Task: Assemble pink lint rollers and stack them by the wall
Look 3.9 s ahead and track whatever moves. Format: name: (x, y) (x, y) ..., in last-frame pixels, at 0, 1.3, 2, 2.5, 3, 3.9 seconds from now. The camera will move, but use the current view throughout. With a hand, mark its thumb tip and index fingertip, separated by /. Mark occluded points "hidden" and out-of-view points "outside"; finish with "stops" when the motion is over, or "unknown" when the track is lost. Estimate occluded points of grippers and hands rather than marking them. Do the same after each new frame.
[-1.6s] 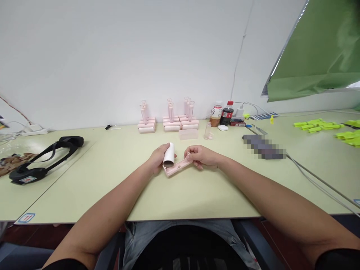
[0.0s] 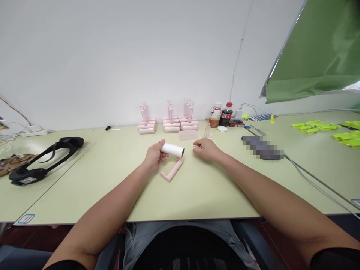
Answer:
white adhesive paper roll: (173, 150) (178, 146) (173, 144) (167, 141) (170, 157) (175, 166)
pink lint roller frame: (174, 170) (174, 170) (174, 170) (174, 170) (181, 174) (183, 175)
small pink end cap: (195, 147) (189, 143) (183, 140) (178, 142) (173, 169) (173, 180)
left hand: (175, 139)/(174, 144) (180, 141)/(182, 144) (174, 138)/(179, 142) (169, 133)/(169, 139) (180, 138)/(182, 147) (190, 145)/(190, 155)
right hand: (206, 147)/(204, 146) (198, 145)/(204, 147) (193, 159)/(196, 130) (191, 154)/(189, 146) (191, 155)/(194, 160) (189, 150)/(194, 160)

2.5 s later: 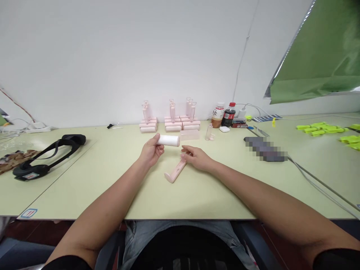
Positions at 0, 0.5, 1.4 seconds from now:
white adhesive paper roll: (168, 140) (171, 157) (175, 166)
pink lint roller frame: (177, 170) (182, 173) (184, 175)
small pink end cap: (179, 141) (173, 168) (173, 179)
left hand: (170, 132)/(170, 138) (181, 138)/(183, 147) (191, 145)/(191, 155)
right hand: (192, 154)/(190, 146) (192, 155)/(194, 160) (191, 149)/(195, 160)

